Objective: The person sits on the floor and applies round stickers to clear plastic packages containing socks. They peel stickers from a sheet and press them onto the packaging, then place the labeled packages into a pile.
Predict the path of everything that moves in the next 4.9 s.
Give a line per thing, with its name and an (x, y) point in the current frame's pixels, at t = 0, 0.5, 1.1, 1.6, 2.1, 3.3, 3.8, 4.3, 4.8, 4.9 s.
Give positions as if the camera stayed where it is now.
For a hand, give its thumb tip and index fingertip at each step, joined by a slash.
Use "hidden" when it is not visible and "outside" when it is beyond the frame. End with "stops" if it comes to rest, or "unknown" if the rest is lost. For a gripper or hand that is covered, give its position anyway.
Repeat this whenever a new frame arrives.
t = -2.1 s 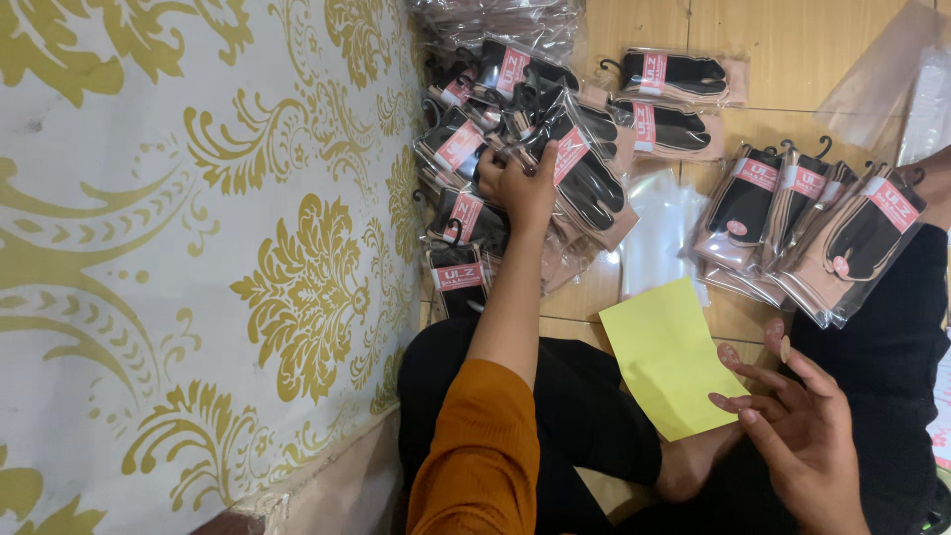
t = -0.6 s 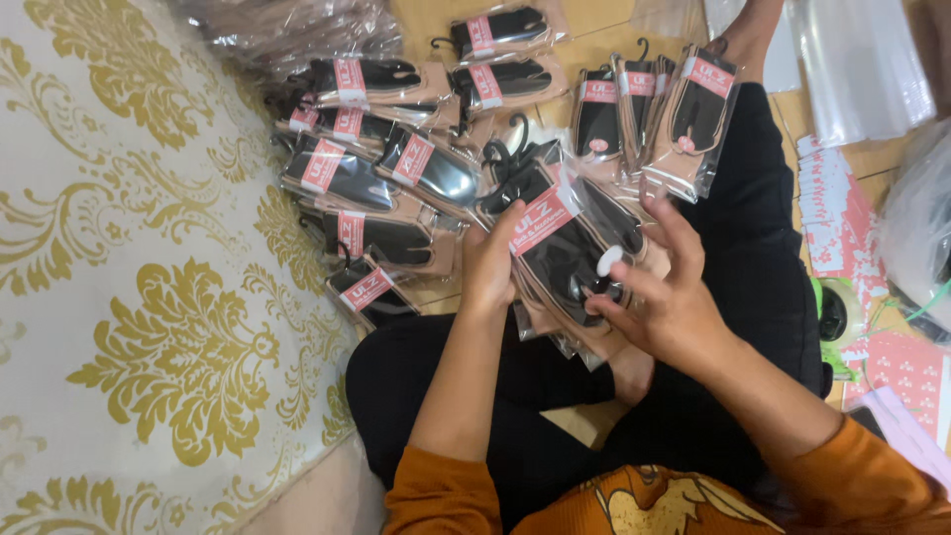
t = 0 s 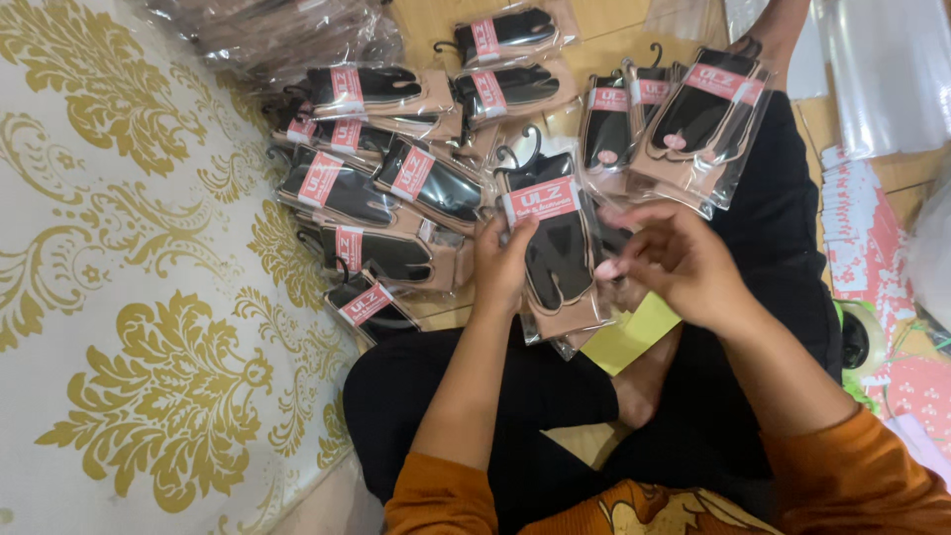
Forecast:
pink and yellow sticker sheet: (632, 333) (632, 333) (632, 333) (632, 333) (632, 333) (632, 333) (632, 333) (632, 333) (594, 294) (594, 291)
packaged ULZ socks: (554, 250) (569, 245) (569, 273) (569, 280) (683, 141) hidden hidden hidden hidden hidden
packaged ULZ socks: hidden (643, 222) (645, 276) (642, 274) (564, 287) (702, 131) stops
packaged ULZ socks: hidden hidden hidden hidden hidden (589, 275) (580, 261) (606, 255) (743, 134) (743, 134)
left hand: (539, 219)/(526, 215) (551, 232)/(539, 223) (544, 236)/(544, 223) (544, 239)/(536, 219) (551, 240)/(488, 214) (560, 229)/(572, 221) (574, 251)/(538, 204) (592, 260)/(562, 209) (611, 374)/(623, 308) (616, 378)/(620, 312)
right hand: (620, 260)/(630, 200) (584, 288)/(590, 255) (664, 301)/(667, 273) (635, 298)/(691, 182) (722, 148)/(808, 94) (764, 122)/(774, 120) (621, 294)/(616, 273) (651, 272)/(668, 198) (694, 260)/(690, 215) (688, 292)/(681, 254)

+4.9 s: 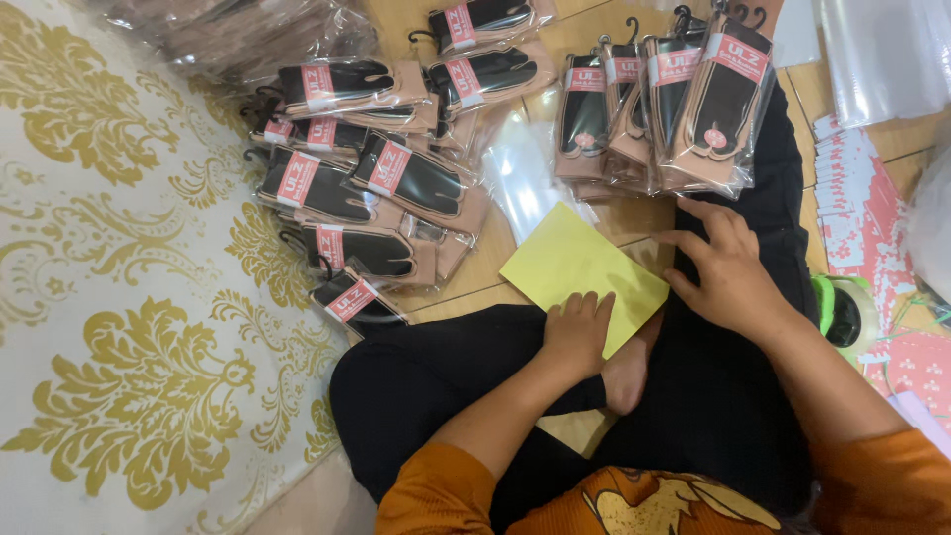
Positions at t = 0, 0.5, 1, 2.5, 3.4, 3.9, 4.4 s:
pink and yellow sticker sheet: (582, 276) (588, 276) (607, 348) (718, 420) (697, 427) (673, 464) (663, 444)
left hand: (607, 363)/(610, 296) (612, 356)/(602, 318) (527, 324)/(521, 287) (690, 490)/(684, 494) (629, 415)/(629, 397) (627, 410)/(634, 404) (631, 403)/(630, 406)
right hand: (671, 273)/(662, 235) (700, 330)/(689, 297) (674, 354)/(734, 262) (769, 445)/(810, 450) (668, 458)/outside (652, 413)/(747, 481) (670, 397)/(765, 455)

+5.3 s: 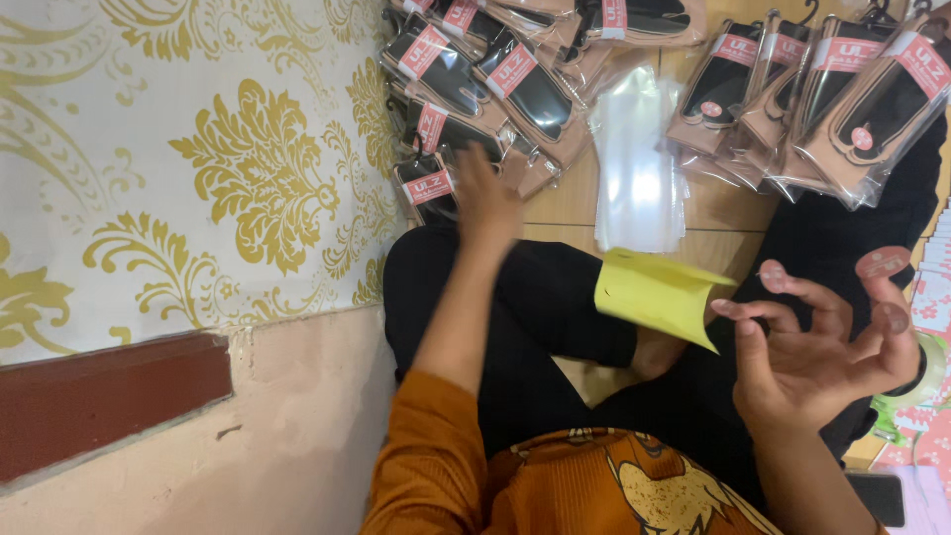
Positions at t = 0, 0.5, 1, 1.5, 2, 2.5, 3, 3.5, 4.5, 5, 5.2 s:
packaged ULZ socks: (535, 95) (535, 95) (535, 95) (563, 96) (480, 57) (559, 100) (616, 149) (695, 152) (901, 87) (901, 87) hidden
packaged ULZ socks: hidden hidden hidden hidden hidden hidden hidden hidden (666, 156) (747, 134) (921, 60)
packaged ULZ socks: hidden hidden hidden hidden hidden hidden hidden hidden hidden (663, 154) (672, 135)
left hand: (510, 201)/(479, 160) (433, 169)/(427, 157) (454, 140)/(417, 170) (555, 96)/(534, 105) (473, 60)/(450, 71) (555, 123)/(536, 95) (618, 163)/(601, 133) (658, 161)/(648, 153) (638, 142)/(633, 145) (651, 155)/(657, 134) (648, 153)/(645, 120)
right hand: (746, 318)/(869, 325) (741, 321)/(828, 300) (744, 303)/(821, 283) (738, 288)/(806, 261) (671, 238)/(696, 204) (603, 176)/(639, 114) (649, 187)/(697, 143) (706, 178)/(869, 88) (682, 221)/(692, 154) (762, 177)/(918, 105) (903, 114)/outside

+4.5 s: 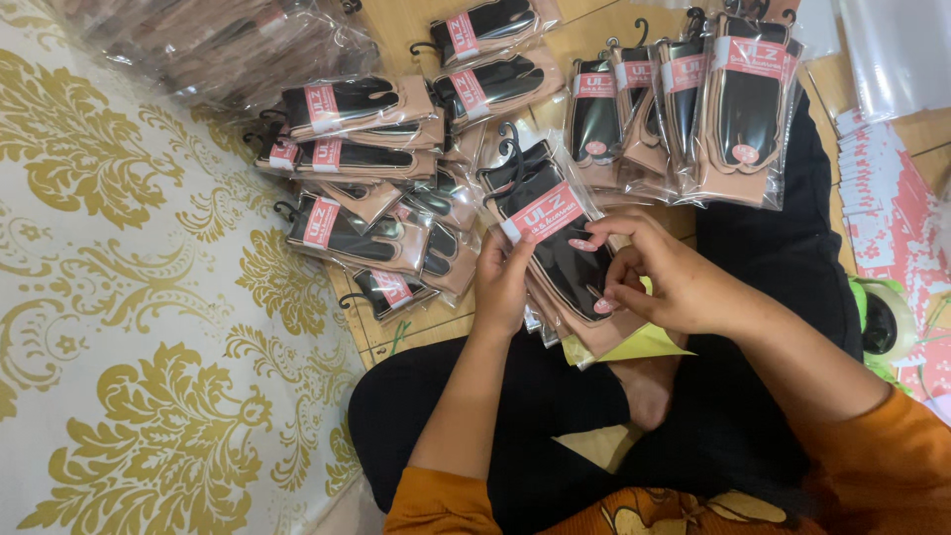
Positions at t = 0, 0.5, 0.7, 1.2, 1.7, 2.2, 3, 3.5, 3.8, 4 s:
pink and yellow sticker sheet: (632, 342) (632, 342) (632, 342) (632, 342) (632, 342) (632, 342) (632, 342) (614, 302) (708, 266) (701, 288)
packaged ULZ socks: (565, 253) (629, 226) (756, 85) (742, 97) (742, 97) hidden hidden hidden hidden hidden
packaged ULZ socks: hidden (559, 250) (559, 230) (561, 222) (573, 231) (740, 109) (751, 94) stops
packaged ULZ socks: hidden hidden hidden hidden hidden (527, 235) (578, 220) (551, 158) stops
left hand: (535, 232)/(533, 233) (553, 240)/(551, 212) (549, 240)/(534, 205) (542, 245)/(528, 200) (558, 254)/(547, 207) (527, 234)/(516, 214) (544, 234)/(526, 207) (577, 230)/(596, 204) (630, 340)/(572, 223) (628, 360)/(643, 297)
right hand: (611, 290)/(590, 229) (664, 233)/(773, 145) (765, 120)/(925, 11) (597, 284)/(596, 244) (585, 282)/(612, 228) (734, 138)/(827, 57) (597, 276)/(612, 240) (658, 330)/(654, 296) (765, 192)/(817, 153) (774, 187)/(795, 186)

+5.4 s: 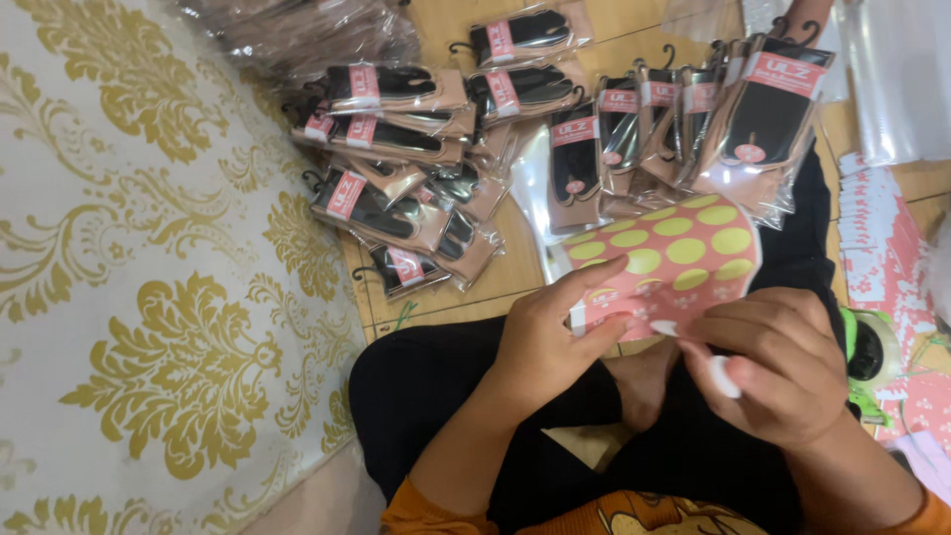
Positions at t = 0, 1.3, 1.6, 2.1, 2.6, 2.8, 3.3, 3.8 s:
pink and yellow sticker sheet: (658, 267) (622, 309) stops
packaged ULZ socks: (392, 86) (387, 69) (476, 162) (558, 255) (585, 172) (552, 143) stops
packaged ULZ socks: hidden hidden (487, 251) (536, 336) (521, 270) (525, 253) (543, 244) (603, 189)
packaged ULZ socks: hidden hidden hidden hidden (491, 180) (475, 175) (511, 162) (519, 205)
left hand: (626, 320)/(619, 264) (404, 90)/(316, 126) (472, 195)/(438, 179) (548, 281)/(523, 228) (515, 250)/(476, 216) (508, 235)/(438, 194) (534, 232)/(466, 185) (508, 218)/(487, 193)
right hand: (696, 357)/(718, 366) (659, 274)/(714, 188) (636, 253)/(640, 184) (597, 290)/(593, 249) (598, 222)/(667, 150) (574, 264)/(578, 215) (577, 282)/(575, 244) (591, 252)/(613, 200)

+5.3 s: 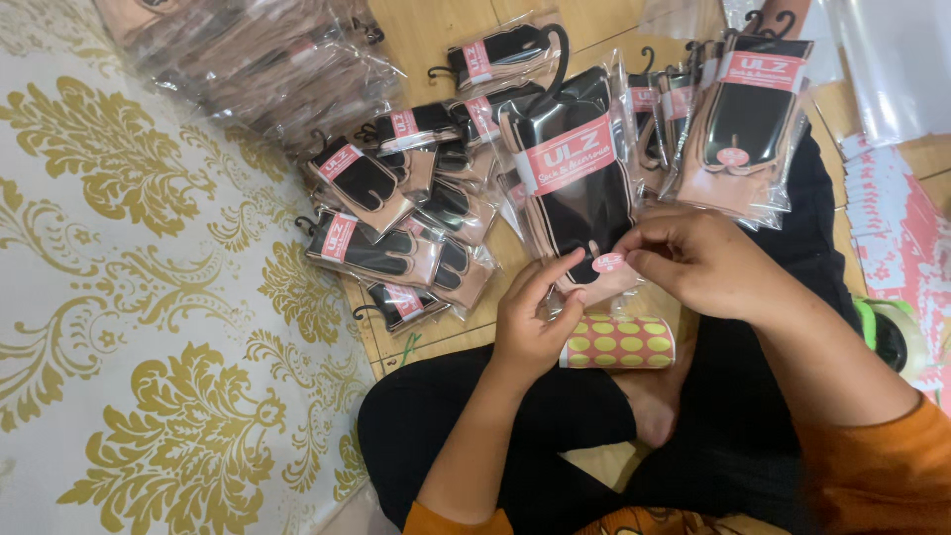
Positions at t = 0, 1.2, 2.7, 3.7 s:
pink and yellow sticker sheet: (618, 342) (685, 320) (790, 513) (741, 441)
packaged ULZ socks: (580, 193) (757, 138) stops
left hand: (578, 288)/(580, 252) (646, 401)/(534, 291) outside (690, 507)/(678, 407)
right hand: (628, 254)/(612, 261) (747, 268)/(761, 257) outside outside/(775, 469)

